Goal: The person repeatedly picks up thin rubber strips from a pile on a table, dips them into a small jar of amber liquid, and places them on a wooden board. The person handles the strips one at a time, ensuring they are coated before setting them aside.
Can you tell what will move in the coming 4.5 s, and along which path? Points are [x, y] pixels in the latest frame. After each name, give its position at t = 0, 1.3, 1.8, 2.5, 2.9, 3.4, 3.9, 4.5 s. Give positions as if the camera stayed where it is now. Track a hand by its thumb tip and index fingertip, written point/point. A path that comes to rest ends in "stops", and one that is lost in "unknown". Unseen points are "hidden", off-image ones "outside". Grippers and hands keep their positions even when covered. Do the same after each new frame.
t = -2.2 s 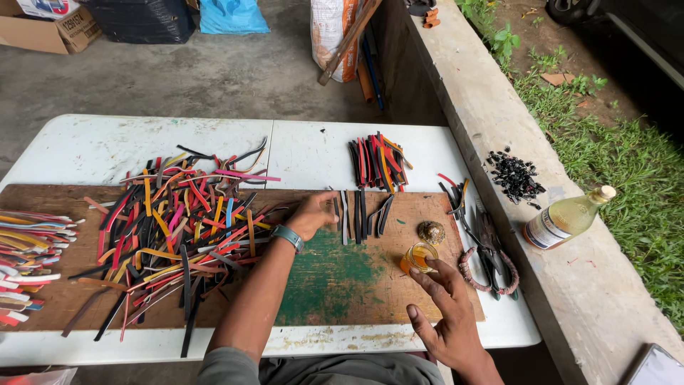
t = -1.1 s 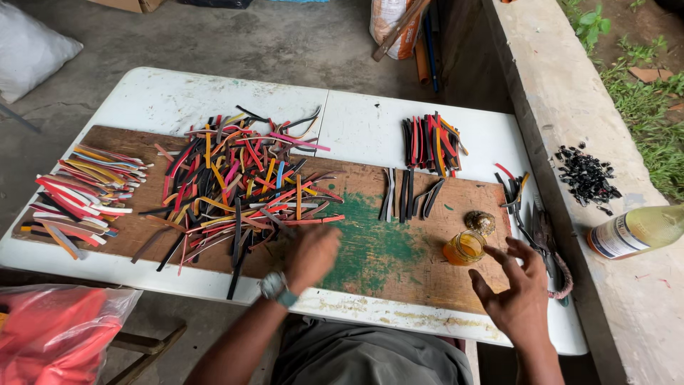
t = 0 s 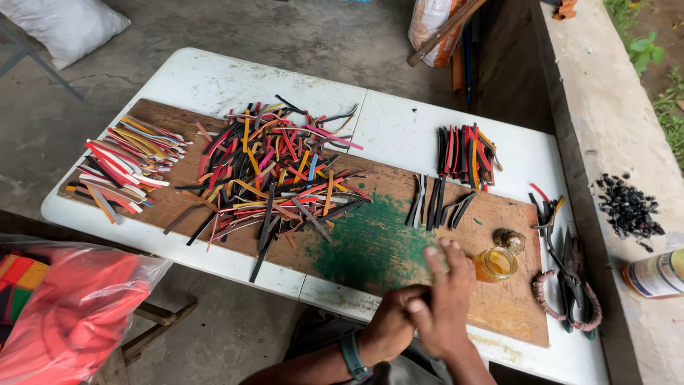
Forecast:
black rubber strip with pale edge: hidden [282, 189] [302, 206] [410, 221] [482, 236] [518, 254] [468, 248] [458, 282]
small glass jar of amber liquid: [494, 265] [494, 265] [494, 265] [494, 265] [504, 262] [538, 296] [553, 296] [553, 296]
crusty round brown jar lid: [509, 240] [509, 240] [509, 240] [509, 240] [521, 238] [538, 276] stops
left hand: [438, 307]/[442, 305] [280, 204]/[272, 194] [305, 198]/[299, 193] [414, 252]/[416, 220] [493, 284]/[488, 217] [525, 322]/[521, 249] [468, 242]/[475, 222] [452, 277]/[469, 251]
right hand: [417, 297]/[435, 251] [488, 285]/[498, 259] [487, 293]/[498, 269] [563, 286]/[570, 244] [511, 252]/[547, 191] [530, 287]/[560, 237] [594, 308]/[602, 261] [549, 318]/[509, 254]

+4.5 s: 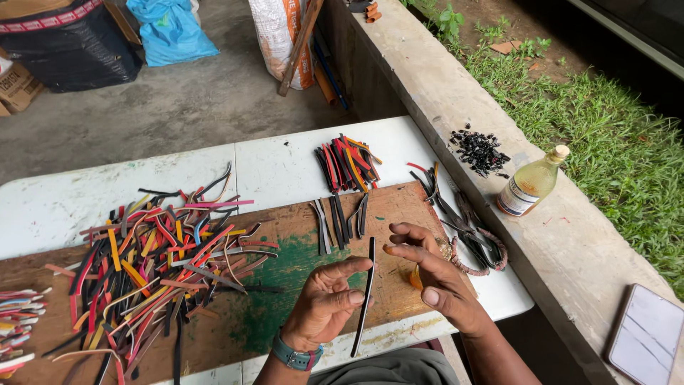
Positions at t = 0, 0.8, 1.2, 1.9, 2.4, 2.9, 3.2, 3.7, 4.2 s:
black rubber strip with pale edge: [366, 296] [363, 301] [367, 303] [356, 298] [351, 290] [352, 280] [350, 276] [346, 267] [354, 277]
left hand: [358, 295]/[363, 263] [354, 300]/[363, 263] [361, 304]/[367, 266] [351, 299]/[356, 259] [346, 291]/[348, 254] [347, 298]/[345, 252] [346, 299]/[347, 245] [345, 306]/[345, 236] [349, 318]/[354, 243]
right hand: [428, 297]/[388, 252] [406, 319]/[382, 276] [385, 303]/[381, 241] [385, 307]/[372, 256] [378, 338]/[362, 293] [379, 344]/[364, 291] [374, 343]/[361, 295] [373, 352]/[363, 309] [375, 310]/[369, 269]

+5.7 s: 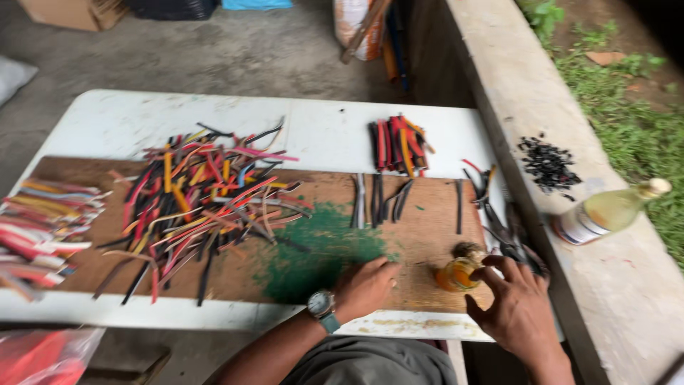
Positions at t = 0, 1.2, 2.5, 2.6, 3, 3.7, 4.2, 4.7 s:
gray rubber strip: [250, 222] [231, 206] [386, 265] [399, 266] [432, 280] [438, 293] [427, 288] [423, 282]
left hand: [387, 282]/[392, 270] [269, 211]/[271, 206] [379, 263]/[384, 242] [384, 266]/[391, 240] [407, 274]/[420, 245] [410, 282]/[423, 254] [407, 277]/[420, 250] [403, 285]/[413, 248]
right hand: [464, 298]/[472, 274] [468, 289]/[474, 272] [459, 302]/[468, 269] [462, 306]/[471, 276] [464, 321]/[466, 268] [447, 307]/[452, 257] [441, 317]/[442, 285] [472, 291]/[464, 271]

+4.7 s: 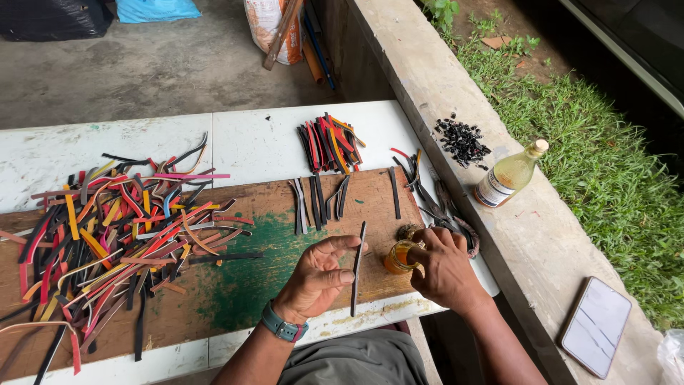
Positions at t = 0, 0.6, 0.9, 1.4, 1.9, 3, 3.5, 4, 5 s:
gray rubber strip: [357, 268] [361, 275] [358, 270] [351, 270] [351, 245] [345, 241] [357, 249] [357, 259] [390, 187]
left hand: [351, 278]/[355, 241] [350, 283]/[361, 244] [348, 278]/[359, 238] [345, 275]/[354, 237] [347, 263]/[349, 227] [341, 273]/[346, 220] [348, 280]/[359, 226] [343, 286]/[358, 231] [384, 201]/[386, 177]
right hand: [416, 272]/[406, 255] [390, 286]/[383, 230] [378, 302]/[368, 252] [373, 302]/[361, 260] [376, 308]/[357, 248] [401, 284]/[407, 257] [373, 315]/[360, 273] [381, 275]/[378, 237] [631, 355]/[667, 334]

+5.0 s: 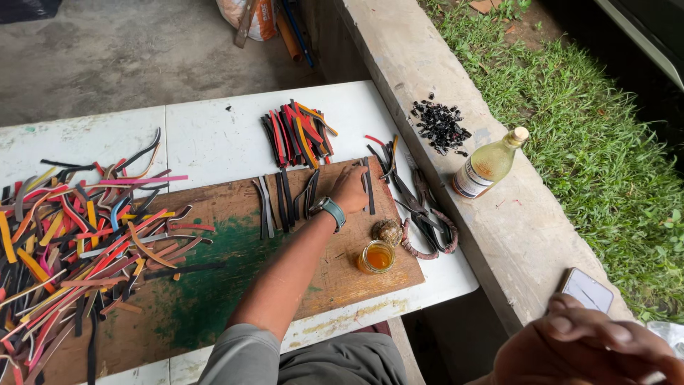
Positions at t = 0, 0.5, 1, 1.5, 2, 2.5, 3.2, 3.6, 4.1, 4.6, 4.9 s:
black rubber strip: [187, 269] [187, 269] [187, 269] [225, 234] [289, 266] [313, 283] [309, 298] [311, 290] [308, 296] [288, 297] [303, 290]
left hand: [361, 192]/[364, 167] [343, 239]/[346, 226] [206, 258]/[209, 251] [234, 248]/[224, 223] [287, 258]/[288, 236] [309, 274]/[306, 246] [309, 285]/[306, 265] [311, 280]/[305, 258] [310, 288]/[305, 271] [288, 285]/[281, 271] [296, 279]/[300, 265]
right hand: [600, 378]/[641, 353] [495, 282]/[532, 276] [390, 277]/[391, 244] [374, 285]/[374, 256] [383, 290]/[386, 261] [328, 283]/[347, 216] [344, 251]/[371, 201] [331, 268]/[352, 207] [331, 269]/[352, 211] [377, 246]/[383, 196] [423, 231]/[429, 194]

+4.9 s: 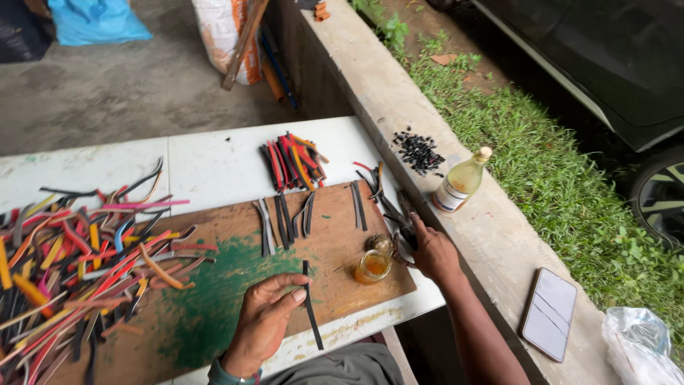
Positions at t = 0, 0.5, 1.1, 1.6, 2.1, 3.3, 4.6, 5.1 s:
black rubber strip: [310, 305] [308, 299] [310, 289] [347, 255] [351, 261] [295, 290] [317, 305] [315, 305]
scissors with wrapped handles: [406, 230] [399, 224] [413, 198] [399, 244] [358, 263] [411, 225] [406, 235] [406, 235]
left hand: [300, 296]/[303, 282] [299, 288]/[299, 278] [296, 277]/[297, 272] [332, 235]/[326, 218] [345, 241]/[330, 230] [288, 279]/[287, 258] [312, 285]/[319, 257] [312, 282]/[318, 256]
right hand: [412, 246]/[415, 211] [417, 244]/[409, 205] [451, 206]/[439, 175] [394, 274]/[395, 212] [361, 291]/[350, 228] [410, 246]/[426, 206] [343, 325]/[330, 273] [338, 333]/[324, 286]

